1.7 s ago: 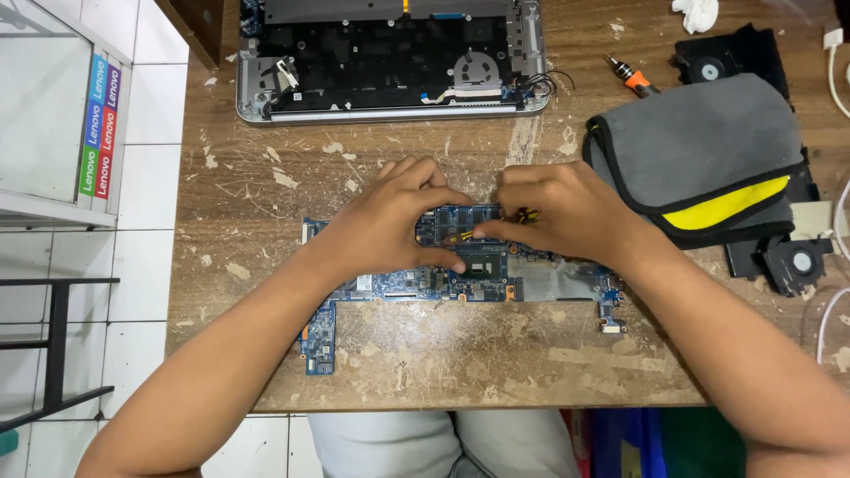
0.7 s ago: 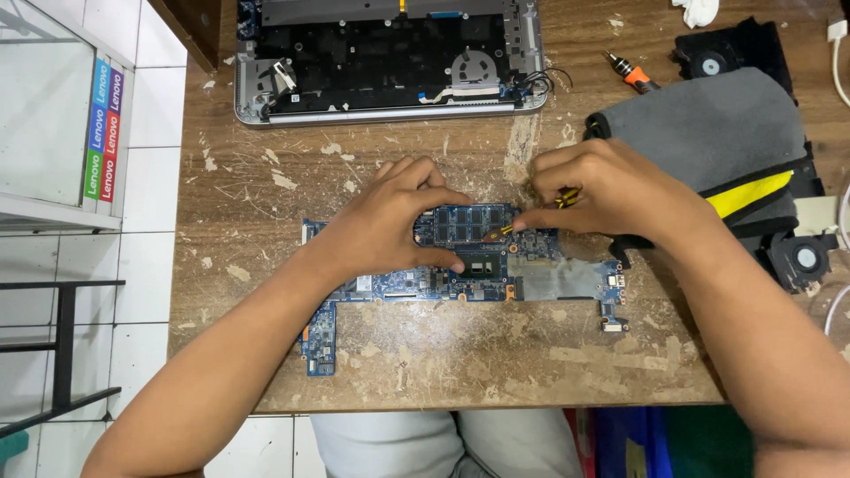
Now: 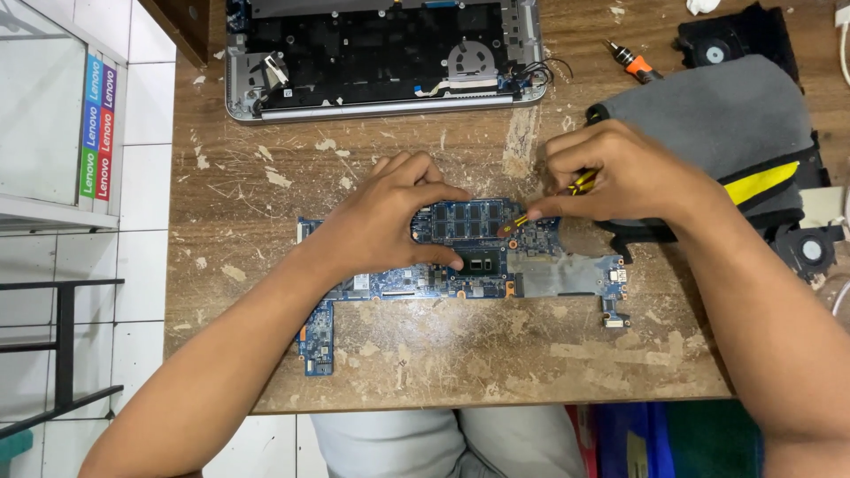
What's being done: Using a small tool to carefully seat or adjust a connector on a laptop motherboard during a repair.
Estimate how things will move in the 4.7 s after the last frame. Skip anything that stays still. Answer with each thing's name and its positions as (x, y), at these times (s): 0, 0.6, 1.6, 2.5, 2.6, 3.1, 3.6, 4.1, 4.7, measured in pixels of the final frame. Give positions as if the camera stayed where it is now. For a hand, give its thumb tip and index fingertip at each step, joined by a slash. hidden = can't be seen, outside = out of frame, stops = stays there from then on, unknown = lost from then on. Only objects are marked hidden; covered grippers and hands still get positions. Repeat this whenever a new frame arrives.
small yellow and black brush tool: (546, 204) (501, 217) (476, 207) (499, 186) (491, 189) (478, 197) (519, 192) (537, 195) (545, 191)
left hand: (457, 274)/(456, 203) (455, 276)/(456, 202) (456, 276)/(457, 203) (456, 274)/(461, 186) (458, 274)/(463, 178) (457, 273)/(463, 187) (458, 271)/(463, 192) (460, 271)/(461, 195) (460, 271)/(469, 194)
right hand: (532, 214)/(575, 203) (489, 222)/(529, 214) (464, 207)/(504, 204) (489, 185)/(528, 186) (479, 189)/(516, 189) (468, 198)/(503, 200) (511, 196)/(551, 193) (529, 202)/(575, 198) (534, 199)/(578, 192)

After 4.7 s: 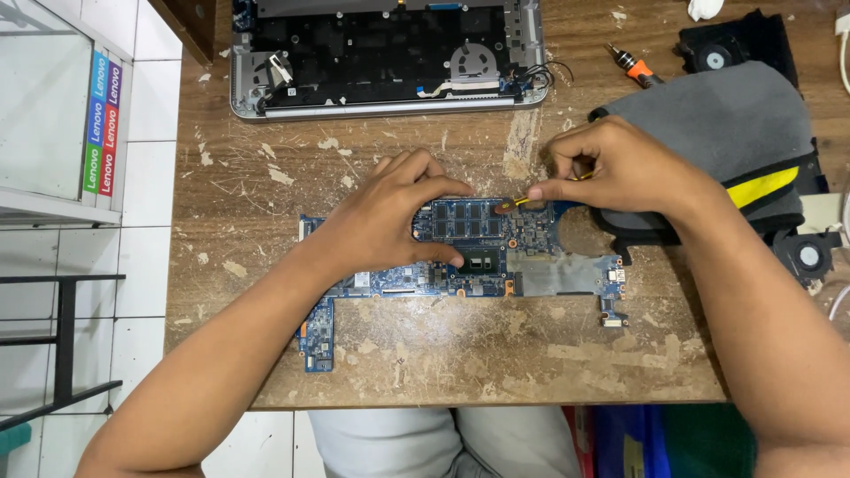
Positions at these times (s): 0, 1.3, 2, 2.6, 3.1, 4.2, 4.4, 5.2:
small yellow and black brush tool: (545, 193) (544, 193) (542, 195) (543, 200) (541, 215) (516, 208) (523, 208) (528, 208)
left hand: (459, 270)/(470, 195) (460, 265)/(463, 204) (457, 239)/(464, 205) (453, 229)/(462, 205) (448, 218)/(462, 205) (445, 215)/(462, 205) (449, 217)/(464, 206) (458, 241)/(464, 205)
right hand: (534, 200)/(577, 194) (533, 193)/(566, 191) (529, 196)/(565, 192) (530, 203)/(564, 196) (535, 223)/(562, 206) (506, 212)/(540, 202) (514, 213)/(548, 204) (518, 211)/(549, 205)

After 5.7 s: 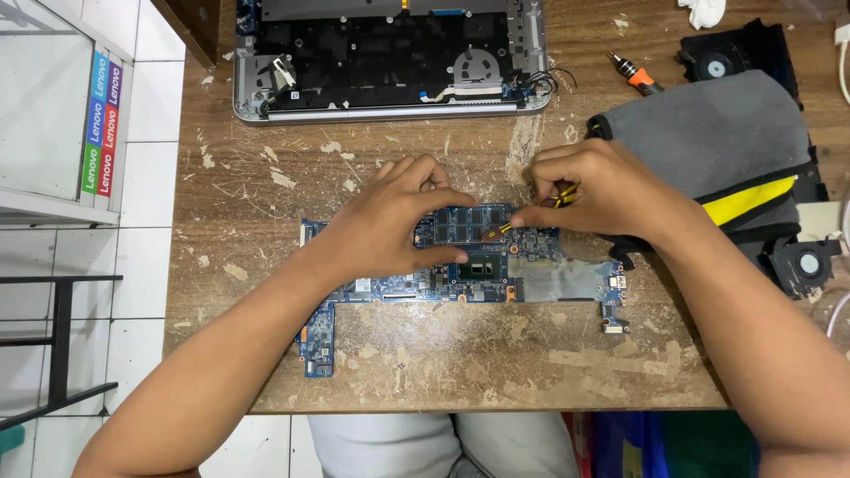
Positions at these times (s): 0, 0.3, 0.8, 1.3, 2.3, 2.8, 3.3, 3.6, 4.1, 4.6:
small yellow and black brush tool: (529, 215) (514, 217) (490, 212) (495, 215) (484, 203) (487, 217) (535, 207) (543, 203) (533, 190) (526, 201)
right hand: (520, 218)/(550, 210) (505, 220)/(534, 212) (480, 214)/(514, 208) (488, 213)/(519, 207) (484, 195)/(500, 200) (484, 213)/(505, 217) (534, 208)/(557, 204) (538, 204)/(559, 203) (526, 191)/(550, 188) (521, 203)/(549, 197)

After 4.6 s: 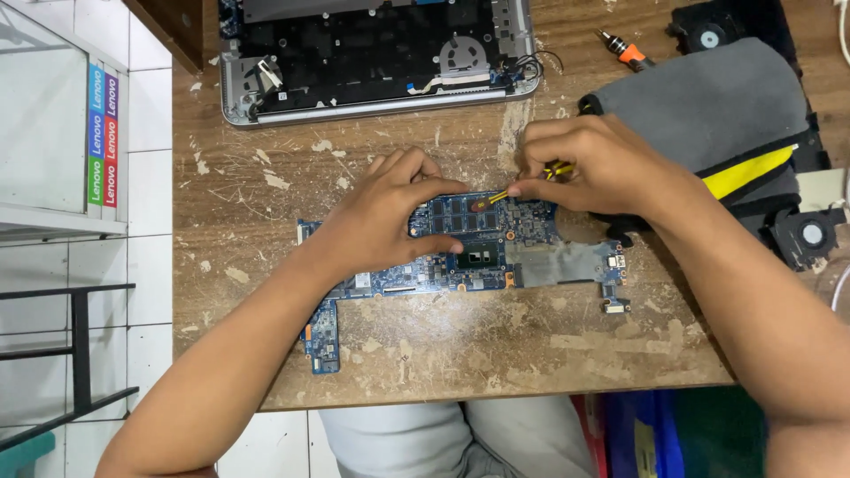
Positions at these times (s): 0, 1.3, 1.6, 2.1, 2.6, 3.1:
small yellow and black brush tool: (521, 187) (481, 211) (485, 186) (487, 187) (471, 205) (523, 191)
right hand: (516, 190)/(544, 182) (473, 211)/(498, 210) (483, 183)/(509, 187) (484, 186)/(509, 187) (471, 201)/(494, 205) (516, 190)/(542, 185)

